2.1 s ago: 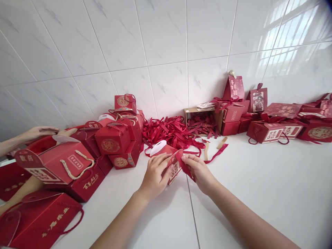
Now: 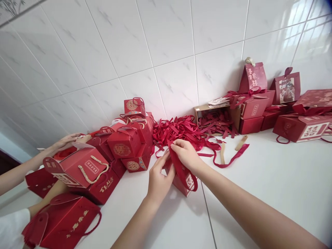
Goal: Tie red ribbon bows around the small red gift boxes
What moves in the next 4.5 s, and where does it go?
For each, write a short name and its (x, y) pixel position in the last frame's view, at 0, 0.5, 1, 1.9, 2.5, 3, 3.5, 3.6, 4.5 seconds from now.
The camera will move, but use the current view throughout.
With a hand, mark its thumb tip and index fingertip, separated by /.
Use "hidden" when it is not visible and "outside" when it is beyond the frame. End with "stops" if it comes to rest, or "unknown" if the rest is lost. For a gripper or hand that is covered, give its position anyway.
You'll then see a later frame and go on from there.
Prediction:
red satin ribbon: (182, 172) (188, 178) (189, 179) (179, 160) (189, 163) (187, 159) (185, 156) (185, 155) (181, 154)
left hand: (173, 164)/(172, 150) (170, 163)/(169, 161) (161, 157)/(167, 166) (163, 166)/(156, 170) (174, 159)/(171, 166) (163, 159)/(152, 168) (154, 137)/(152, 147) (151, 127)/(154, 134) (167, 117)/(170, 112)
right hand: (172, 146)/(174, 151) (172, 154)/(177, 158) (170, 162)/(173, 166) (175, 148)/(176, 152) (189, 171)/(206, 164) (210, 160)/(226, 155) (206, 144)/(222, 149) (207, 136)/(217, 145) (209, 103)/(211, 89)

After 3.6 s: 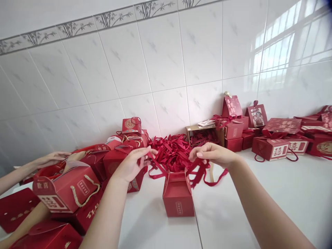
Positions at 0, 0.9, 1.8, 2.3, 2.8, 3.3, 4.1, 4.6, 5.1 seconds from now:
small red gift box: (178, 196) (178, 196) (178, 196) (186, 193) stops
red satin ribbon: (179, 174) (176, 173) (176, 174) (170, 171) (168, 172) (166, 173) (171, 159) (179, 167) (185, 181)
left hand: (151, 149)/(153, 154) (166, 141)/(168, 137) (159, 139)/(159, 139) (153, 135)/(153, 134) (152, 137)/(152, 137) (157, 137)/(156, 138) (167, 145)/(165, 140) (152, 152)/(151, 144) (166, 185)/(163, 187)
right hand: (196, 157)/(205, 165) (197, 132)/(198, 121) (193, 135)/(194, 124) (209, 126)/(211, 116) (198, 130)/(201, 118) (194, 133)/(196, 134) (182, 149)/(173, 151) (204, 146)/(202, 147) (212, 175)/(211, 181)

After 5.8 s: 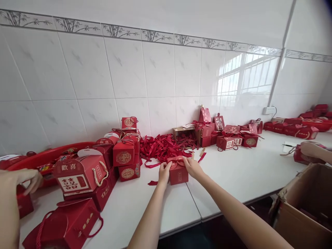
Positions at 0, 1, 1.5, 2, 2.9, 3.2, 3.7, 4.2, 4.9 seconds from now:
small red gift box: (178, 172) (179, 168) (181, 169) (185, 168) (182, 171) (187, 173) stops
red satin ribbon: (177, 162) (179, 159) (180, 161) (189, 157) (182, 158) (184, 160) (185, 154) (183, 159) (183, 161)
right hand: (182, 158)/(183, 165) (186, 159)/(194, 159) (188, 157)/(191, 163) (193, 154)/(192, 160) (184, 157)/(183, 161) (185, 158)/(186, 162) (182, 162)/(188, 167) (184, 158)/(187, 161) (184, 163)/(182, 162)

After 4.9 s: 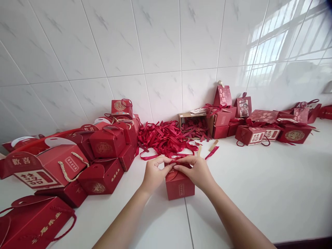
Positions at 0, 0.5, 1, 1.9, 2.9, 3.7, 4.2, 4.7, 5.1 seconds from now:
small red gift box: (179, 182) (178, 184) (179, 181) (173, 192) stops
red satin ribbon: (175, 163) (176, 162) (176, 158) (175, 171) (172, 177) stops
left hand: (174, 164)/(174, 163) (174, 162)/(175, 162) (174, 160)/(172, 153) (172, 170)/(173, 171) (164, 168)/(167, 164) (166, 174)/(163, 175) (167, 173)/(164, 179) (169, 172)/(163, 181) (169, 169)/(161, 179)
right hand: (176, 165)/(174, 163) (175, 162)/(176, 171) (176, 160)/(176, 167) (182, 178)/(180, 175) (180, 174)/(166, 184) (177, 175)/(166, 186) stops

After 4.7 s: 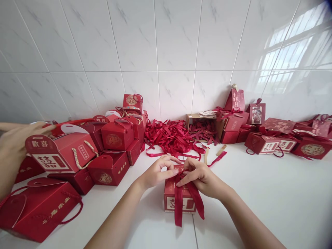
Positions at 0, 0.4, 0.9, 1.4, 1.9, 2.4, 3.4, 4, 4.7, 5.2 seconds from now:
small red gift box: (180, 192) (180, 192) (180, 192) (181, 192) (182, 191) (182, 191) (181, 189) (180, 185) (168, 179) (243, 169)
red satin ribbon: (181, 177) (182, 176) (182, 176) (183, 175) (183, 173) (183, 174) (182, 172) (179, 169) (169, 165) (245, 157)
left hand: (179, 171)/(172, 179) (178, 168)/(170, 177) (184, 169)/(177, 173) (184, 170)/(181, 173) (184, 169)/(181, 169) (186, 171)/(181, 171) (185, 172)/(178, 173) (180, 164)/(174, 163) (160, 147)/(161, 155) (159, 148)/(158, 151)
right hand: (187, 175)/(176, 185) (188, 174)/(177, 185) (188, 173)/(178, 185) (189, 168)/(196, 171) (193, 168)/(193, 163) (190, 167)/(193, 172) (192, 165)/(204, 173) (191, 170)/(187, 159) (179, 206)/(177, 154) unknown

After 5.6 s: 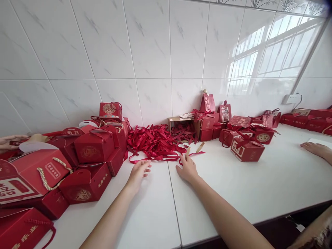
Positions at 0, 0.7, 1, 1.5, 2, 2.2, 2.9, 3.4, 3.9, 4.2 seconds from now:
red satin ribbon: (189, 156) (164, 164) (162, 168) (167, 167) (170, 168) (170, 166) (173, 164) (175, 164) (167, 185) (166, 189)
tan paper strip: (187, 151) hidden hidden hidden hidden hidden hidden (170, 174) (171, 170) (170, 170)
left hand: (151, 161)/(149, 164) (165, 179)/(167, 170) (168, 182)/(168, 170) (169, 183)/(170, 171) (171, 183)/(170, 171) (172, 182)/(171, 171) (167, 177)/(165, 168) (155, 172)/(153, 165) (170, 180)/(175, 179) (169, 179)/(174, 178)
right hand: (178, 165)/(180, 156) (169, 176)/(161, 178) (171, 168)/(165, 167) (173, 168)/(168, 162) (173, 174)/(164, 164) (173, 174)/(164, 164) (187, 156)/(182, 149) (198, 151)/(194, 146) (176, 171)/(169, 170) (177, 170)/(172, 171)

